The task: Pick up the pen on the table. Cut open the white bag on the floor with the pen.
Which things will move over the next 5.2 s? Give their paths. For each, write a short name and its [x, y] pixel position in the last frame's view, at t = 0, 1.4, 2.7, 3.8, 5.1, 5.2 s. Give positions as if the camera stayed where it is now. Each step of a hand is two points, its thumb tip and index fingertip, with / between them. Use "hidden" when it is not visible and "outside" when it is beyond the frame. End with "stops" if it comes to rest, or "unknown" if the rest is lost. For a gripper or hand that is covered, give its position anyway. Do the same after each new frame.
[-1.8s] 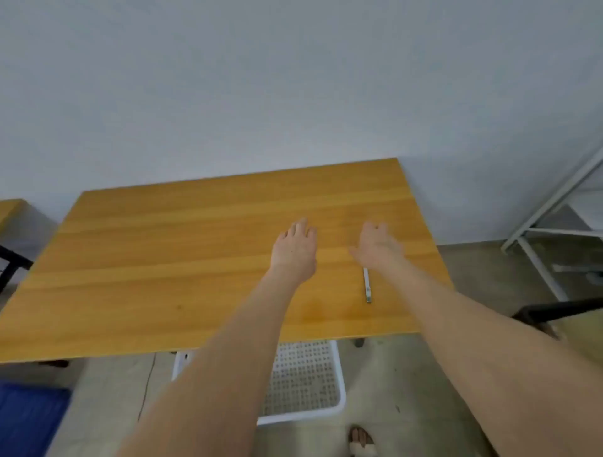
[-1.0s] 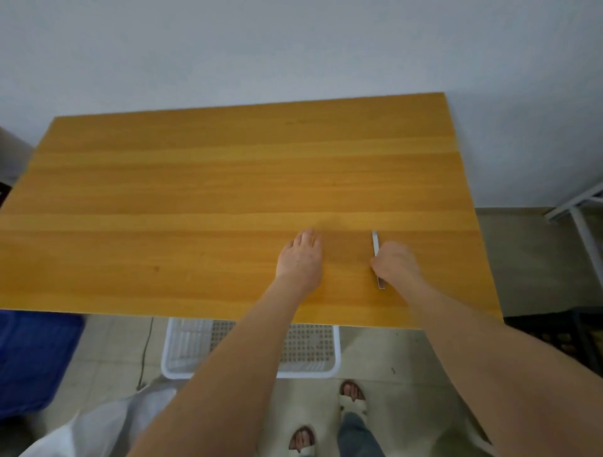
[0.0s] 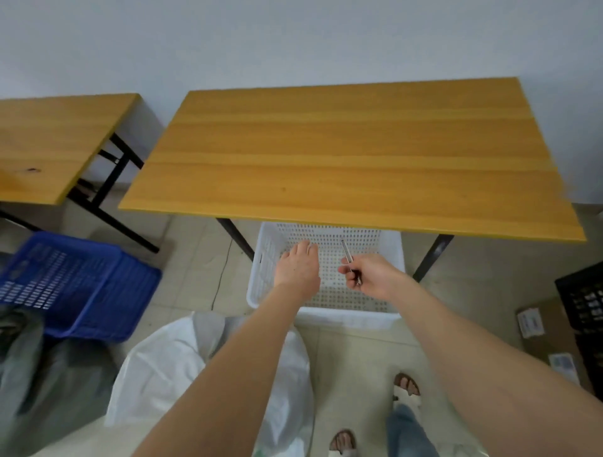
silver pen-style utility knife: [351, 263] [249, 412] [249, 397] [258, 395] [247, 377] [239, 368]
left hand: [312, 269]/[313, 240] [208, 453]/[208, 415] [230, 429]/[225, 404] [231, 429]/[226, 404] [217, 422]/[204, 402] [211, 413]/[194, 406]
right hand: [353, 270]/[344, 265] [245, 427]/[238, 419] [251, 404]/[243, 407] [260, 401]/[252, 404] [243, 385]/[246, 393] [229, 379]/[237, 387]

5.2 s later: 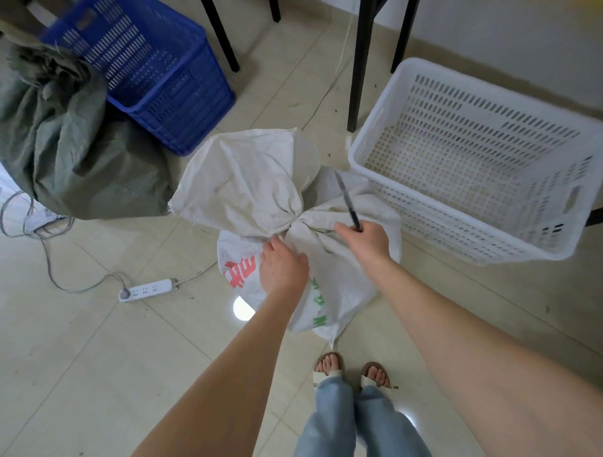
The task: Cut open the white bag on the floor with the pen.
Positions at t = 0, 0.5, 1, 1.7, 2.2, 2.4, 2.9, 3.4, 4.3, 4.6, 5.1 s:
silver pen-style utility knife: [354, 217] [349, 235] [435, 242] [464, 215] [426, 247] [427, 252] [425, 269] [432, 279] [440, 262] [433, 288] [422, 310]
white woven sack with red and green print: [292, 228] [302, 231] [361, 236] [381, 240] [372, 263] [373, 264] [374, 264] [376, 262] [385, 258] stops
left hand: [299, 253]/[276, 237] [301, 242]/[300, 240] [353, 227]/[362, 235] [394, 237]/[399, 253] [382, 277]/[367, 255] [402, 282]/[383, 272] [368, 286]/[376, 272] [373, 280]/[380, 270] [386, 271]/[391, 266] stops
right hand: [336, 224]/[347, 237] [323, 246]/[332, 253] [387, 243]/[403, 254] [424, 219]/[429, 217] [426, 246]/[405, 252] [428, 253]/[406, 257] [429, 274]/[414, 273] [413, 269]/[413, 276] [415, 247]/[420, 263] [433, 285]/[419, 290] [424, 307]/[412, 313]

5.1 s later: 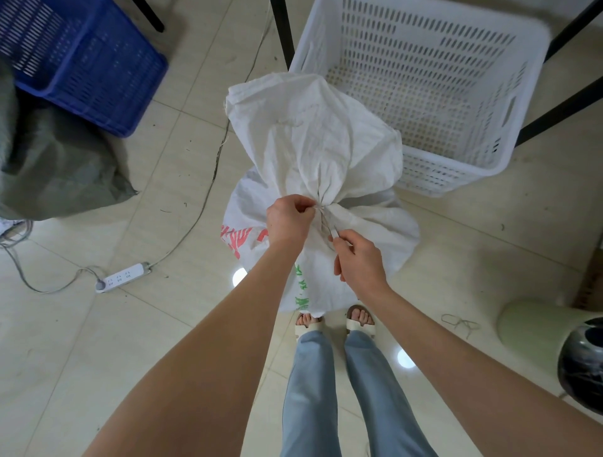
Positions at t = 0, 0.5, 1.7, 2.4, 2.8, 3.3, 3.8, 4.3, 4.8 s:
silver pen-style utility knife: [339, 241] [336, 242] [334, 243] [339, 243] [350, 209] [354, 210] [342, 238] [338, 251] [336, 251]
left hand: [306, 208]/[312, 202] [308, 209]/[314, 197] [301, 209]/[309, 195] [304, 209]/[309, 196] [308, 213]/[315, 200] [319, 223]/[316, 199] [315, 218]/[315, 203] [308, 217]/[310, 207] [306, 218]/[309, 207]
right hand: [340, 237]/[331, 246] [336, 237]/[326, 239] [333, 236]/[323, 238] [335, 236]/[329, 246] [321, 201]/[330, 211] [335, 201]/[334, 207] [340, 231]/[339, 247] [337, 242]/[330, 253] [333, 240]/[327, 254]

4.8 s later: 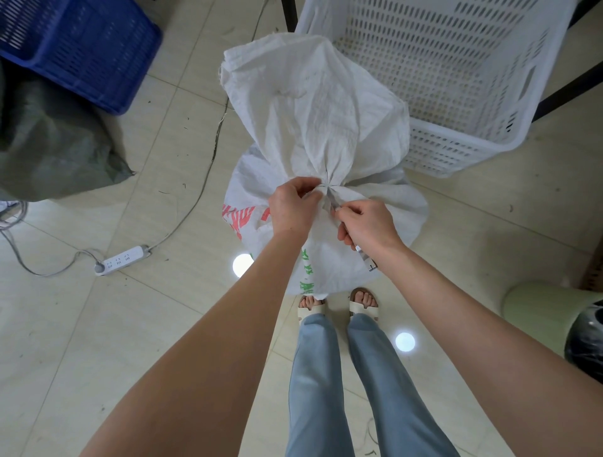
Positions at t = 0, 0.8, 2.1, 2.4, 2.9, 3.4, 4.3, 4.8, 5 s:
silver pen-style utility knife: [347, 225] [347, 223] [345, 214] [339, 210] [341, 208] [342, 208] [346, 216] [341, 209] [344, 208]
left hand: [315, 191]/[317, 180] [315, 188]/[318, 176] [314, 187]/[314, 171] [313, 184]/[315, 173] [312, 183]/[316, 181] [313, 183]/[316, 182] [311, 186]/[314, 184] [309, 183]/[308, 184] [310, 181]/[304, 181]
right hand: [344, 214]/[337, 229] [342, 211]/[341, 227] [342, 202]/[344, 216] [335, 199]/[337, 214] [339, 195]/[340, 207] [340, 193]/[341, 209] [338, 198]/[339, 215] [335, 193]/[340, 211] [337, 193]/[341, 208]

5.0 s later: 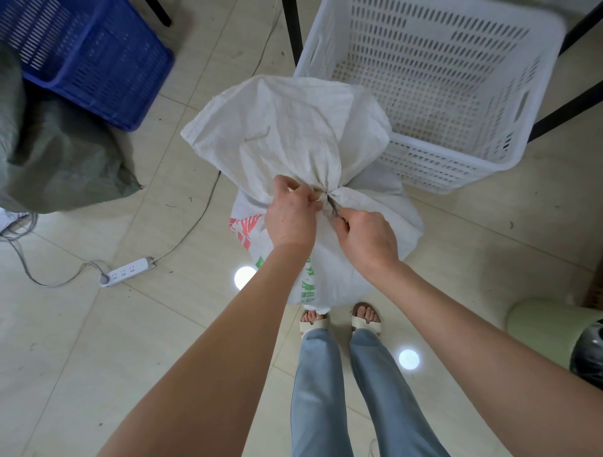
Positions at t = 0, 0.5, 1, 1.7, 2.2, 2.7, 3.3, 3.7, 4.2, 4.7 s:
white woven sack with red and green print: [316, 189] [314, 193] [317, 196] stops
left hand: [314, 199]/[308, 199] [312, 199]/[312, 198] [317, 198]/[317, 190] [309, 204]/[315, 206] [316, 201]/[316, 206] [314, 201]/[314, 206] [313, 203]/[312, 206] [310, 202]/[309, 206] [313, 203]/[310, 210] [310, 200]/[307, 204]

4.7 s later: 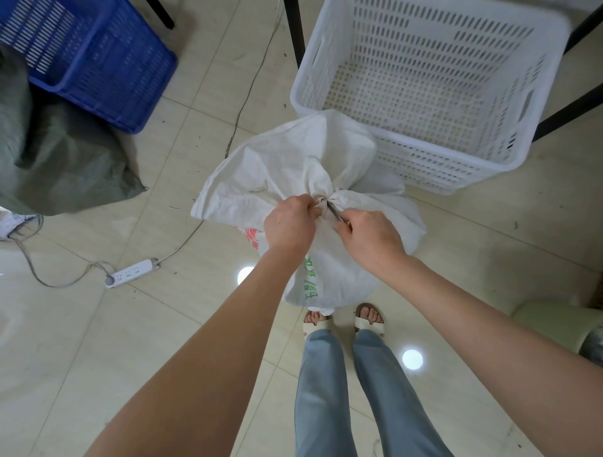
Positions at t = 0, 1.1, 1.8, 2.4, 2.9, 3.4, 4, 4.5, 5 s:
silver pen-style utility knife: [350, 227] [348, 225] [346, 229] [347, 229] [344, 227] [350, 221] [349, 227] [346, 229] [353, 205]
left hand: [313, 202]/[310, 206] [309, 200]/[305, 206] [308, 202]/[308, 205] [309, 203]/[309, 208] [309, 204]/[307, 211] [316, 200]/[312, 200] [315, 203]/[316, 201] [311, 203]/[310, 216] [315, 216]/[314, 224]
right hand: [343, 217]/[348, 233] [341, 211]/[344, 220] [344, 227]/[346, 229] [342, 220]/[348, 229] [339, 218]/[346, 234] [342, 215]/[350, 236] [345, 218]/[350, 233] [343, 218]/[348, 228] [345, 191]/[348, 207]

